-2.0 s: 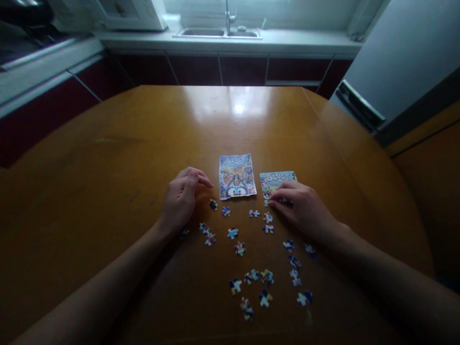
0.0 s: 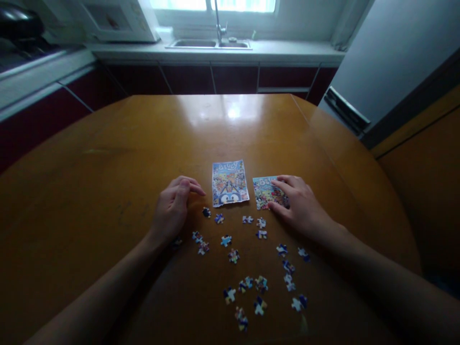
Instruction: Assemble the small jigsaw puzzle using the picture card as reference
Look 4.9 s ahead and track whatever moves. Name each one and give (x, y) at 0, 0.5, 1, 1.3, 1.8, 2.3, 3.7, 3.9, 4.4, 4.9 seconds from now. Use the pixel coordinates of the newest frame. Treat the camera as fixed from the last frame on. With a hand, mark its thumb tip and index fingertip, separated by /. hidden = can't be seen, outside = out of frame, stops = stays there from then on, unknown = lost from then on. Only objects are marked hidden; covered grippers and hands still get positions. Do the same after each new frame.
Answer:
pale blue and white puzzle piece: (261, 222) (261, 222) (261, 222) (261, 222) (261, 222) (261, 223) (264, 213) (263, 209) stops
right hand: (270, 201)/(269, 184) (281, 190)/(276, 191) (281, 191)/(275, 192) (298, 176)/(290, 177) (286, 187)/(280, 186) (268, 222)/(264, 228) (269, 215)/(268, 218) (268, 210)/(266, 212) (266, 210)/(263, 213) (266, 210)/(262, 215)

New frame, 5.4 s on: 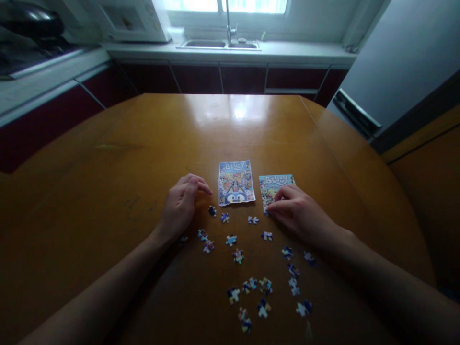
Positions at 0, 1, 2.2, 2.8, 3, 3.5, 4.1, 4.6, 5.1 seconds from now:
right hand: (271, 211)/(267, 217) (284, 205)/(269, 213) (276, 210)/(264, 215) (284, 204)/(271, 212) (282, 206)/(268, 215) (288, 200)/(273, 204) (273, 210)/(270, 209) (274, 207)/(271, 205) (283, 195)/(276, 188)

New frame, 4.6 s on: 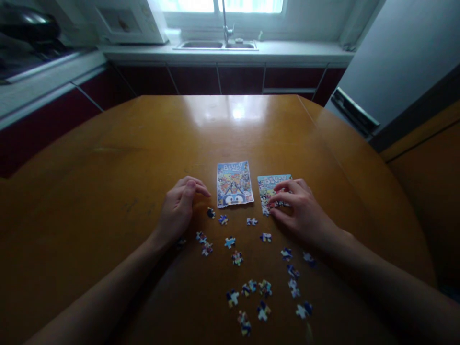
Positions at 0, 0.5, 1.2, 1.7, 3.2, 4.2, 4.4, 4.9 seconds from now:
multicolored puzzle piece: (244, 323) (244, 323) (244, 323) (244, 323) (244, 323) (252, 231) (252, 226) (264, 218)
left hand: (194, 182)/(208, 198) (193, 183)/(208, 198) (194, 182)/(209, 198) (194, 181)/(208, 197) (224, 256)/(230, 254) (247, 239)/(248, 238) (245, 230)/(245, 228) (248, 236)/(249, 221)
right hand: (273, 208)/(270, 206) (281, 196)/(275, 188) (281, 197)/(275, 192) (292, 186)/(287, 185) (294, 189)/(288, 188) (275, 228)/(271, 227) (264, 242)/(258, 237) (271, 226)/(267, 227)

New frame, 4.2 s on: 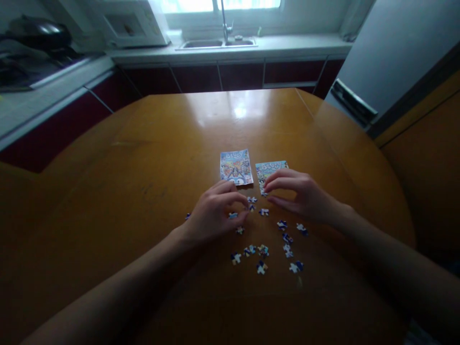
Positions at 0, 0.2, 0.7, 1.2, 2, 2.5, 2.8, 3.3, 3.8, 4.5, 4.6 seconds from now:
multicolored puzzle piece: (251, 205) (250, 201) (261, 193) (269, 189) (273, 184) (270, 187) stops
left hand: (246, 210)/(247, 210) (245, 204)/(244, 202) (247, 208)/(247, 196) (235, 204)/(242, 197) (233, 201)/(241, 198) (237, 209)/(246, 210) (240, 214)/(249, 217) (239, 215)/(248, 218) (239, 215)/(247, 219) (236, 205)/(243, 211) (235, 203)/(240, 209)
right hand: (269, 198)/(265, 198) (260, 212)/(255, 207) (266, 200)/(263, 200) (273, 192)/(271, 196) (282, 187)/(273, 189) (282, 186)/(269, 193) (281, 186)/(270, 194) (297, 161)/(288, 164) (301, 161)/(293, 164) (282, 179)/(274, 181) (272, 202)/(266, 206)

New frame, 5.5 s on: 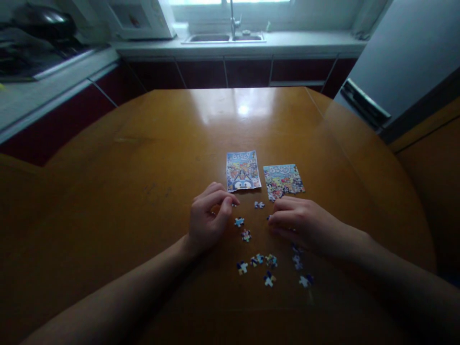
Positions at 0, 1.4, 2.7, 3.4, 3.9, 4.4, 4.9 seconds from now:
pink and yellow patterned puzzle piece: (247, 236) (259, 245) (291, 194) (289, 191) (289, 193) stops
right hand: (275, 230)/(274, 235) (263, 244)/(266, 242) (291, 198)/(292, 199) (295, 192)/(291, 195) (303, 190)/(291, 199) (296, 192)/(288, 200) (304, 179)/(295, 185)

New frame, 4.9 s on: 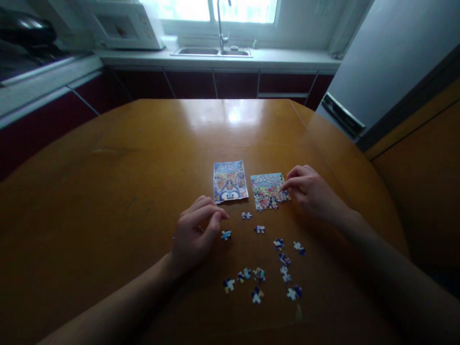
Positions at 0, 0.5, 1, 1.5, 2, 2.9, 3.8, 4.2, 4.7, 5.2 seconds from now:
left hand: (219, 213)/(227, 222) (220, 212)/(227, 222) (220, 213)/(227, 222) (219, 213)/(226, 222) (219, 213)/(226, 222) (220, 213)/(227, 223) (221, 217)/(227, 223) (200, 196)/(210, 205) (195, 187)/(201, 182) (194, 216)/(195, 214)
right hand: (290, 188)/(282, 195) (288, 191)/(280, 199) (285, 197)/(270, 204) (293, 183)/(282, 189) (286, 199)/(270, 208) (287, 185)/(280, 186) (285, 192)/(280, 192) (283, 193)/(278, 193) stops

